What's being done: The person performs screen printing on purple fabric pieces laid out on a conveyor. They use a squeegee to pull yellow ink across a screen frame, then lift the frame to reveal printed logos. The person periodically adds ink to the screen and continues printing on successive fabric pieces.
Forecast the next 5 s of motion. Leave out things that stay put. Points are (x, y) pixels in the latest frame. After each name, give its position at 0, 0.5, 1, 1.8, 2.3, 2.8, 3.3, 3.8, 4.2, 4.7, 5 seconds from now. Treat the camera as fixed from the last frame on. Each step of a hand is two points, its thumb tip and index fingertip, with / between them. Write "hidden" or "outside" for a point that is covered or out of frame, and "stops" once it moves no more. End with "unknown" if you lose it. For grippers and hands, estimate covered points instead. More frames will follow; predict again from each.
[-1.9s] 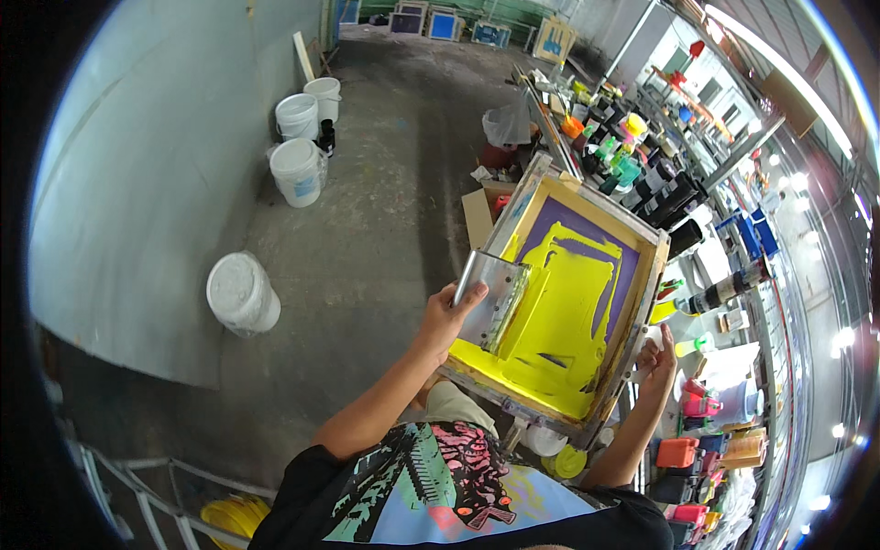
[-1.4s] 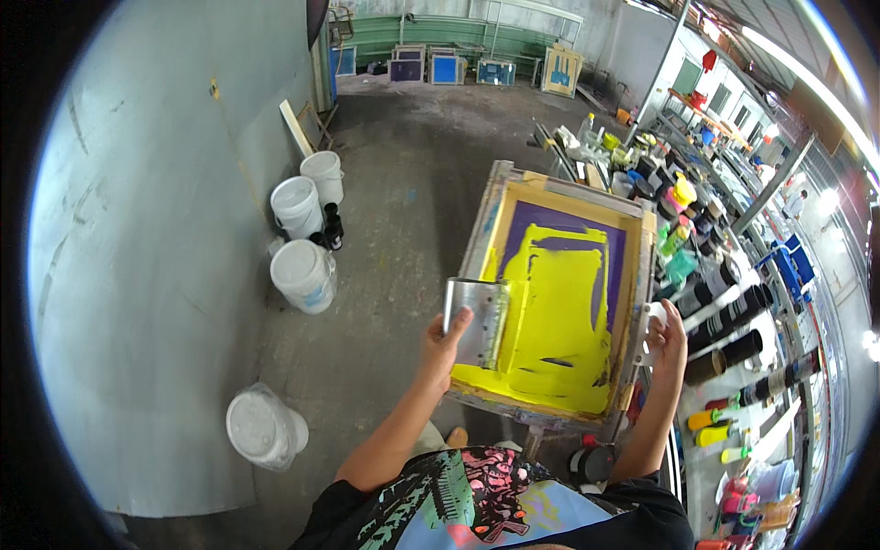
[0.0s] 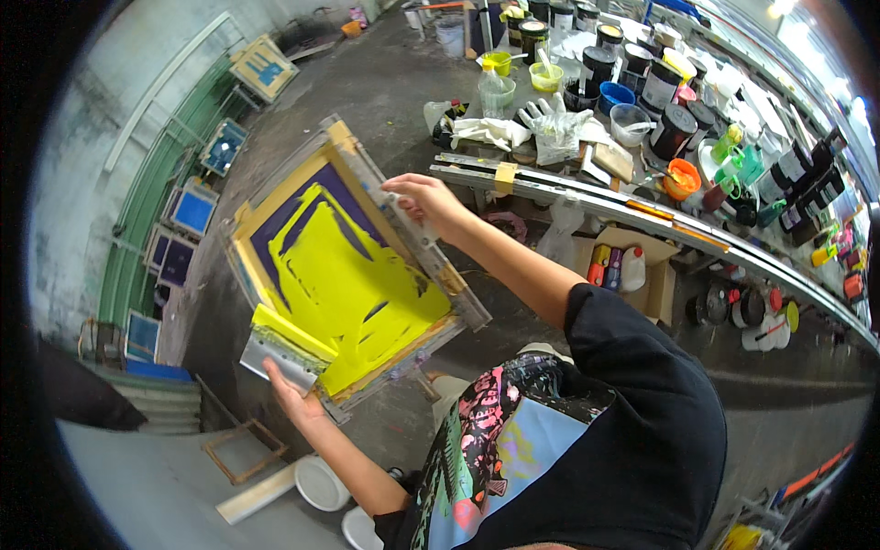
screen printing frame with yellow ink: (346, 268) (338, 209) (408, 162) (442, 177) (442, 181) (443, 189) (449, 196) (451, 199) (455, 201) stops
metal-handled squeegee: (286, 352) (277, 236) (361, 157) (412, 162) (415, 163) (407, 214) (405, 219) (413, 202) (410, 201) (420, 235) (412, 219)
left hand: (264, 364)/(275, 352) (260, 233)/(270, 235) (351, 150)/(360, 159) (407, 153)/(416, 160) (410, 159)/(416, 163) (397, 219)/(405, 214) (397, 220)/(404, 216) (407, 212)/(405, 211) (407, 206)/(406, 204) (417, 235)/(418, 236) (410, 217)/(411, 217)
right hand: (392, 187)/(384, 189) (374, 166)/(371, 170) (448, 152)/(447, 157) (475, 193)/(478, 198) (470, 199)/(475, 200) (471, 205)/(475, 206) (476, 210)/(480, 211) (477, 213)/(480, 214) (480, 215)/(484, 215) stops

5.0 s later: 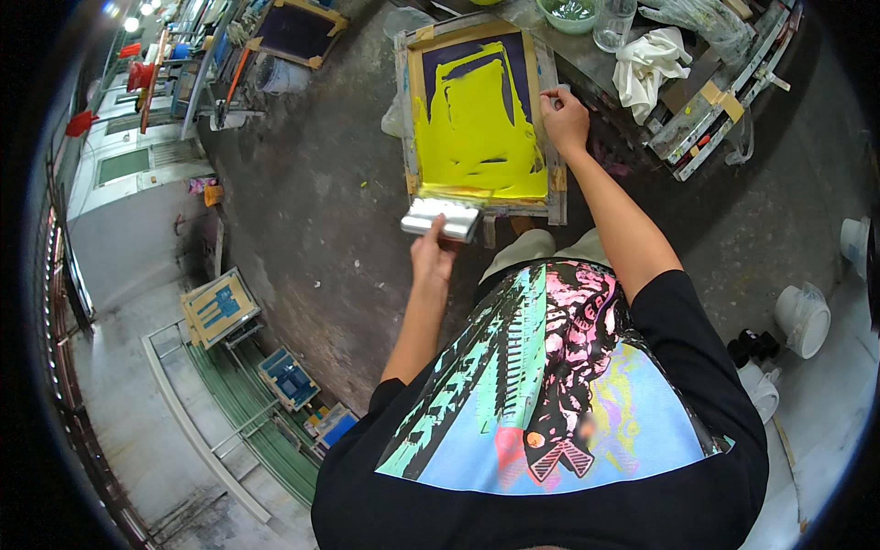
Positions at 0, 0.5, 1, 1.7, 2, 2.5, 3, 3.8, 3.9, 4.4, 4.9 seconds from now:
metal-handled squeegee: (443, 216) (398, 111) (405, 113) (418, 94) (448, 86) (447, 152) (462, 166) (441, 159) (434, 156) (513, 155) (441, 161)
clear plastic bottle with yellow cap: (615, 23) (615, 23) (615, 23) (615, 23) (615, 23) (615, 23) (615, 23) (615, 23) (615, 23) (615, 19) (576, 132)
left hand: (438, 215)/(436, 213) (400, 125)/(389, 125) (407, 124)/(397, 118) (415, 114)/(407, 110) (433, 101)/(433, 86) (439, 167)/(432, 163) (453, 190)/(452, 169) (438, 184)/(431, 179) (439, 177)/(432, 177) (515, 169)/(508, 167) (451, 174)/(442, 179)
right hand: (545, 98)/(546, 96) (546, 100)/(547, 98) (544, 101)/(546, 99) (545, 102)/(547, 100) (547, 102)/(550, 101) (547, 103)/(549, 101) (548, 104)/(550, 103) (622, 43)/(670, 22) (613, 26)/outside (599, 20)/outside (579, 163)/(575, 106)

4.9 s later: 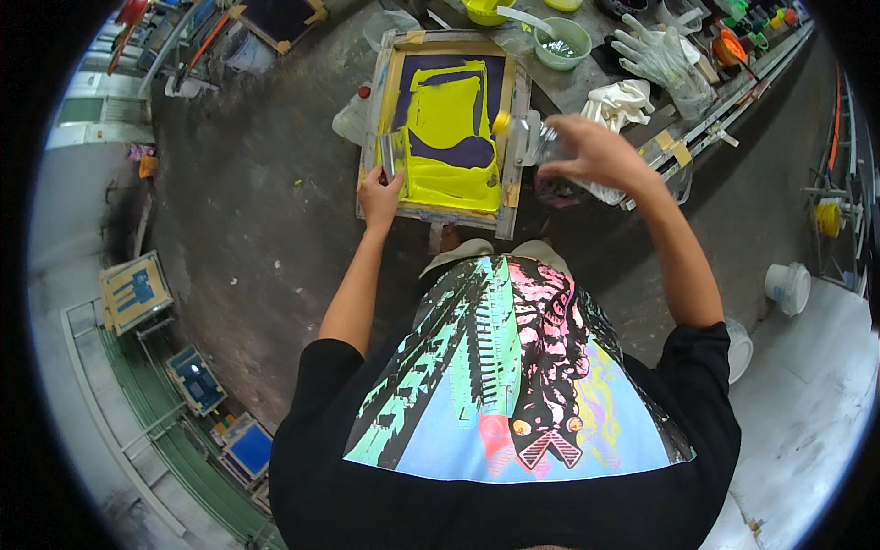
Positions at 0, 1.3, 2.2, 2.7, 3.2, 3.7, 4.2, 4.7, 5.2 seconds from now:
metal-handled squeegee: (393, 157) (416, 154) (423, 155) (418, 157) (396, 151) (450, 151) (392, 155) (468, 181) (412, 158)
clear plastic bottle with yellow cap: (547, 144) (525, 185) (574, 194) (581, 193) (569, 193) (571, 204) (577, 207) (574, 206) (588, 223)
left hand: (400, 172)/(389, 176) (423, 168)/(414, 166) (432, 167)/(422, 165) (424, 168)/(414, 169) (393, 166)/(384, 163) (455, 162)/(446, 161) (393, 172)/(383, 168) (455, 198)/(471, 181) (420, 176)/(412, 174)
right hand: (546, 173)/(550, 121) (522, 207)/(520, 168) (564, 214)/(580, 167) (570, 212)/(589, 166) (558, 211)/(575, 166) (561, 221)/(578, 177) (566, 226)/(584, 183) (565, 223)/(582, 180) (578, 238)/(598, 201)

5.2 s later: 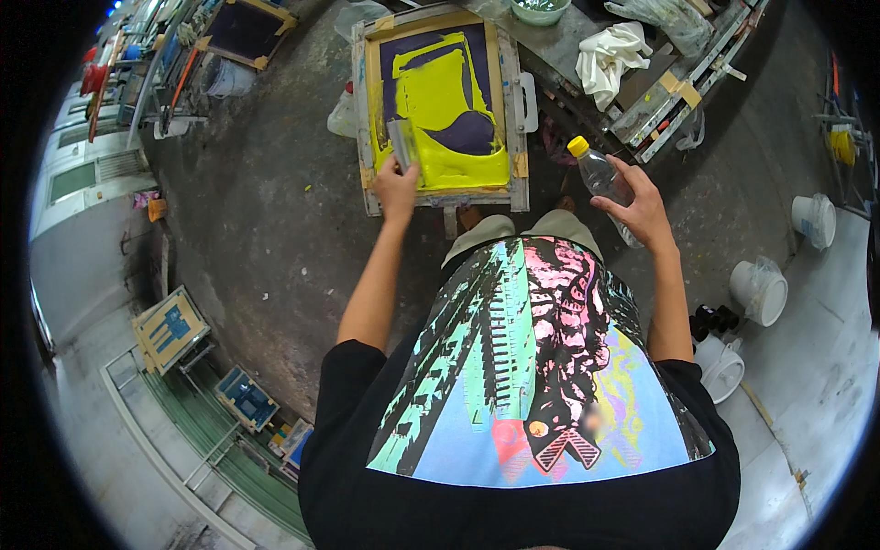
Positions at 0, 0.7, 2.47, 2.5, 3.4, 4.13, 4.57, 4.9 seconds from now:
metal-handled squeegee: (404, 146) (394, 137) (376, 141) (374, 142) (466, 157) (449, 131) (423, 140) (386, 141)
clear plastic bottle with yellow cap: (604, 184) (533, 165) outside outside outside (693, 120) (701, 130) (691, 131)
left hand: (417, 163)/(408, 162) (400, 149)/(389, 155) (395, 155)/(385, 158) (391, 156)/(382, 159) (451, 171)/(462, 153) (458, 148)/(450, 145) (428, 158)/(417, 160) (389, 158)/(377, 154)
right hand: (595, 202)/(611, 158) (534, 187)/(530, 145) outside outside (592, 1)/outside (680, 120)/(713, 107) (686, 131)/(720, 118) (669, 133)/(704, 117)

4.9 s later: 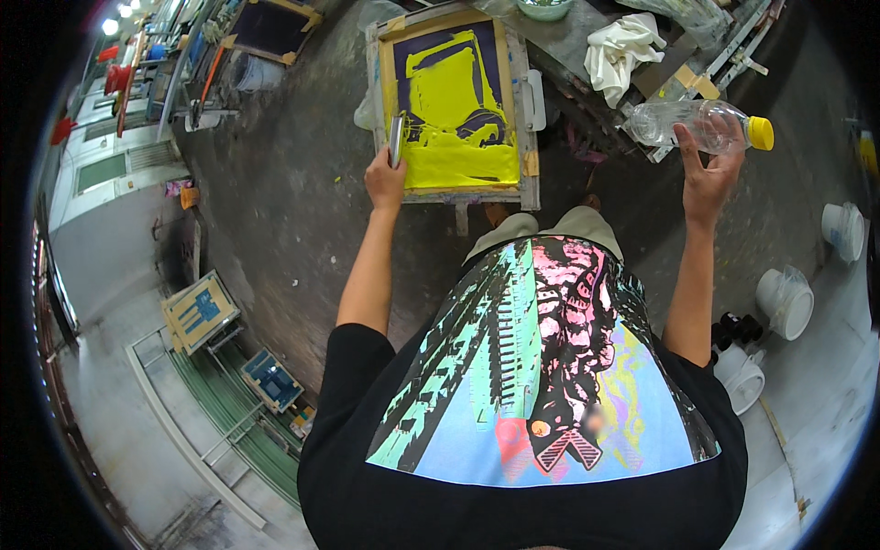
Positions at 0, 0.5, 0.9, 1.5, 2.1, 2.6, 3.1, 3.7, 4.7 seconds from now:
metal-handled squeegee: (399, 139) (472, 127) (389, 139) (381, 152) (483, 132) (408, 146) (484, 160) (428, 156) (461, 140)
clear plastic bottle with yellow cap: (698, 126) (566, 152) (543, 146) (541, 138) (598, 18) outside stops
left hand: (402, 155)/(391, 151) (478, 140)/(469, 141) (396, 152)/(385, 149) (392, 163)/(381, 160) (488, 146)/(478, 142) (407, 164)/(396, 153) (469, 175)/(480, 155) (410, 171)/(418, 153) (466, 156)/(457, 162)
right hand: (678, 129)/(717, 112) (554, 168)/(571, 122) (530, 181)/(528, 147) (531, 162)/(530, 127) (583, 33)/(605, 0) outside outside (640, 107)/(676, 86) (666, 167)/(675, 154)

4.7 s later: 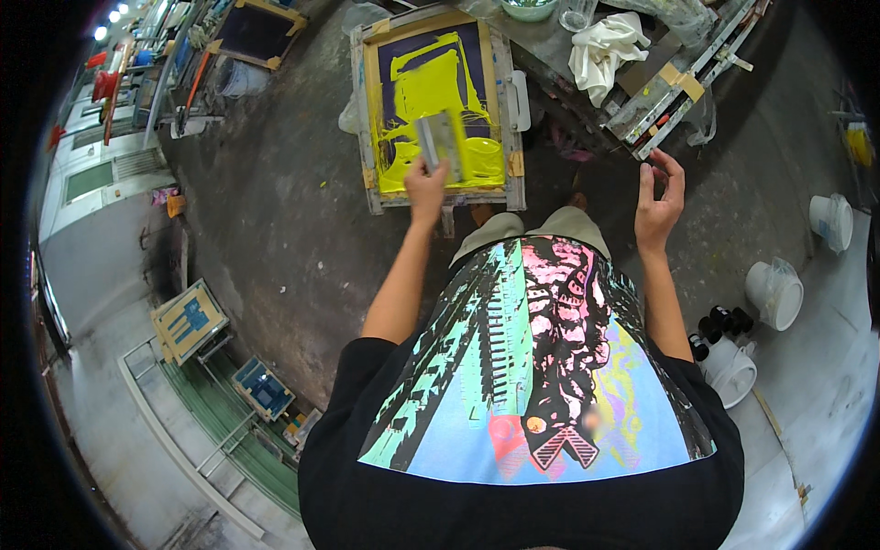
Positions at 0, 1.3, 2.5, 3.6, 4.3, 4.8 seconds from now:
screen printing frame with yellow ink: (436, 109) (441, 110) (236, 264) (171, 111) outside outside
metal-handled squeegee: (441, 144) (366, 137) (241, 324) (160, 159) outside outside
left hand: (446, 160)/(438, 167) (358, 140)/(363, 146) (231, 331)/(243, 329) (151, 164)/(159, 163) outside unknown
right hand: (648, 166)/(657, 153) (514, 96)/(533, 80) (242, 230)/(242, 222) (172, 84)/(173, 84) outside outside

